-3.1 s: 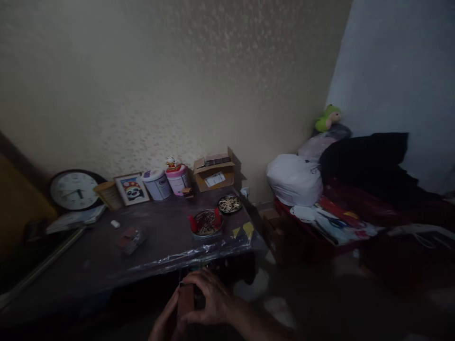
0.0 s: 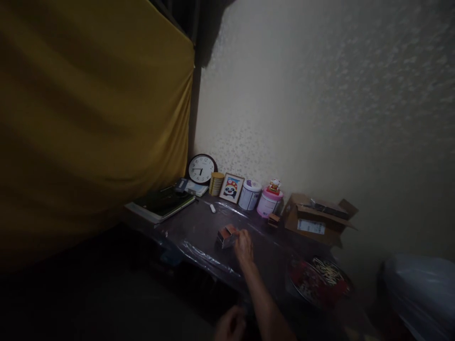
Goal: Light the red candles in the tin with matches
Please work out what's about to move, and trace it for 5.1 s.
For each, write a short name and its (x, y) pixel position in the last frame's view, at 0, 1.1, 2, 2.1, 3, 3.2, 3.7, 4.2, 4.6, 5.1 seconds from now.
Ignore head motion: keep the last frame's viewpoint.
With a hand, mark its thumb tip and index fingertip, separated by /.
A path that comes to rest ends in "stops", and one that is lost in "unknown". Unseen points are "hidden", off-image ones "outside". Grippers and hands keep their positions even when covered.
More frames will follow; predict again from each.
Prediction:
reddish-brown matchbox: (231, 229) hidden (235, 232) (240, 234) (291, 320) (291, 324) (286, 329) (285, 327) (282, 327) (287, 320)
right hand: (241, 239)/(234, 236) (242, 236)/(238, 235) (234, 233)/(235, 234) (239, 236)/(240, 237) outside/(300, 330) outside/(299, 334) outside/(290, 336) outside/(286, 330) (286, 339)/(281, 320) (295, 336)/(288, 322)

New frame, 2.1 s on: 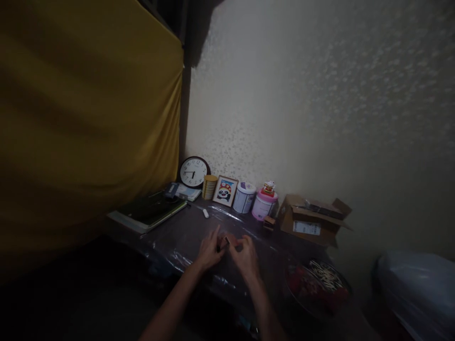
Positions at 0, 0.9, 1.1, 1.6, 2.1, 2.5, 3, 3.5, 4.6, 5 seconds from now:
reddish-brown matchbox: (233, 242) (290, 338) outside outside outside outside (286, 339) outside outside outside
left hand: (223, 248)/(219, 227) (284, 333)/(285, 315) (285, 335)/(287, 319) outside/(282, 321) (283, 337)/(280, 319) (282, 334)/(277, 323) (279, 333)/(280, 313) (278, 332)/(281, 317) outside outside
right hand: (232, 244)/(234, 245) outside outside outside outside outside/(280, 338) outside/(288, 340) outside outside outside

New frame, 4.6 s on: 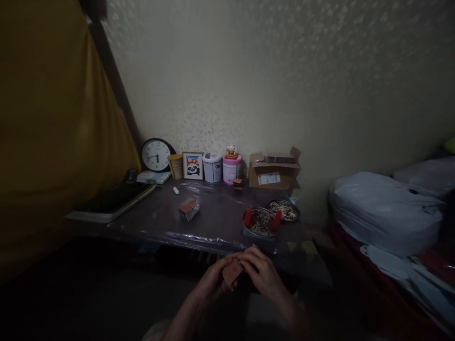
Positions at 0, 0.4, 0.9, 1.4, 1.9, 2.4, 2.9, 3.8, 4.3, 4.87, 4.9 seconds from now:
reddish-brown matchbox: (232, 272) (231, 276) (231, 279) (230, 274) (224, 265) (225, 258) (227, 254) (234, 250) stops
wooden matchstick: hidden hidden hidden (246, 260) (239, 257) (240, 251) (241, 249) (241, 245) stops
left hand: (232, 258)/(240, 257) (233, 263)/(245, 261) (235, 269)/(246, 262) (231, 262)/(241, 259) (224, 251)/(229, 253) (225, 244)/(226, 250) (225, 246)/(230, 246) (229, 251)/(230, 244) stops
right hand: (243, 261)/(236, 261) (243, 266)/(239, 270) (243, 272)/(240, 275) (250, 261)/(247, 261) (241, 258)/(242, 262) (240, 253)/(241, 248) (247, 245)/(246, 245) (246, 251)/(242, 250) stops

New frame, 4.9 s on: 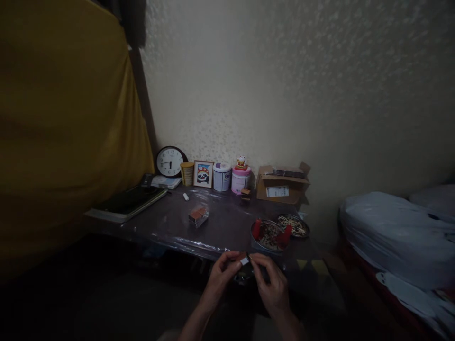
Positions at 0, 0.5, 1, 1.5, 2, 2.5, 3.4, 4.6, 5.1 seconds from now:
reddish-brown matchbox: (245, 262) (244, 260) (244, 261) (240, 259) (226, 250) stops
wooden matchstick: (250, 257) (251, 256) (253, 261) (265, 250) (275, 247) (276, 245) (270, 246) (270, 246) (268, 240)
left hand: (239, 263)/(238, 255) (238, 263)/(238, 258) (238, 262)/(238, 258) (235, 260)/(235, 257) (222, 252)/(222, 249) stops
right hand: (255, 265)/(251, 261) (259, 264)/(254, 262) (260, 269)/(255, 265) (272, 253)/(270, 255) (281, 250)/(279, 252) (282, 250)/(279, 251) (277, 250)/(275, 252) (276, 249)/(275, 249) (276, 246)/(276, 245)

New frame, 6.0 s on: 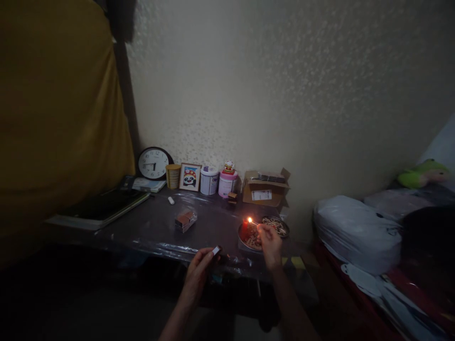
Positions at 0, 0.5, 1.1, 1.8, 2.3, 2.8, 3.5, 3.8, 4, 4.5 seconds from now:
reddish-brown matchbox: (217, 251) (216, 252) (217, 252) (217, 253) (218, 253) (217, 253) (217, 253) (217, 253) (218, 253) (225, 263)
wooden matchstick: (254, 224) (252, 221) (250, 222) (252, 222) (252, 222) (266, 243) (278, 235) (281, 232) (277, 223) hidden
left hand: (212, 253)/(215, 251) (211, 253)/(214, 252) (213, 253)/(214, 252) (213, 254)/(215, 253) (214, 253)/(216, 252) (212, 253)/(214, 253) (213, 254)/(215, 253) (213, 253)/(215, 252) (214, 253)/(217, 252) (221, 263)/(220, 260)
right hand: (260, 227)/(259, 228) (257, 223)/(256, 224) (254, 223)/(254, 225) (255, 224)/(255, 225) (257, 224)/(257, 225) (280, 241)/(282, 247) unknown

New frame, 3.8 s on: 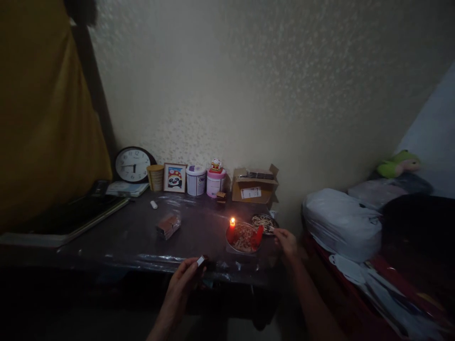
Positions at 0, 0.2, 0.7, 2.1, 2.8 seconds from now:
reddish-brown matchbox: (201, 261) (203, 261) (211, 270) (213, 284) (213, 286)
wooden matchstick: (271, 230) (267, 221) hidden hidden hidden
left hand: (197, 262)/(200, 260) (198, 261)/(202, 259) (205, 272)/(206, 267) (216, 290)/(214, 278) (216, 293)/(215, 279)
right hand: (273, 228)/(274, 231) (268, 220)/(269, 222) (247, 257)/(243, 264) (220, 288)/(218, 284) (219, 290)/(216, 287)

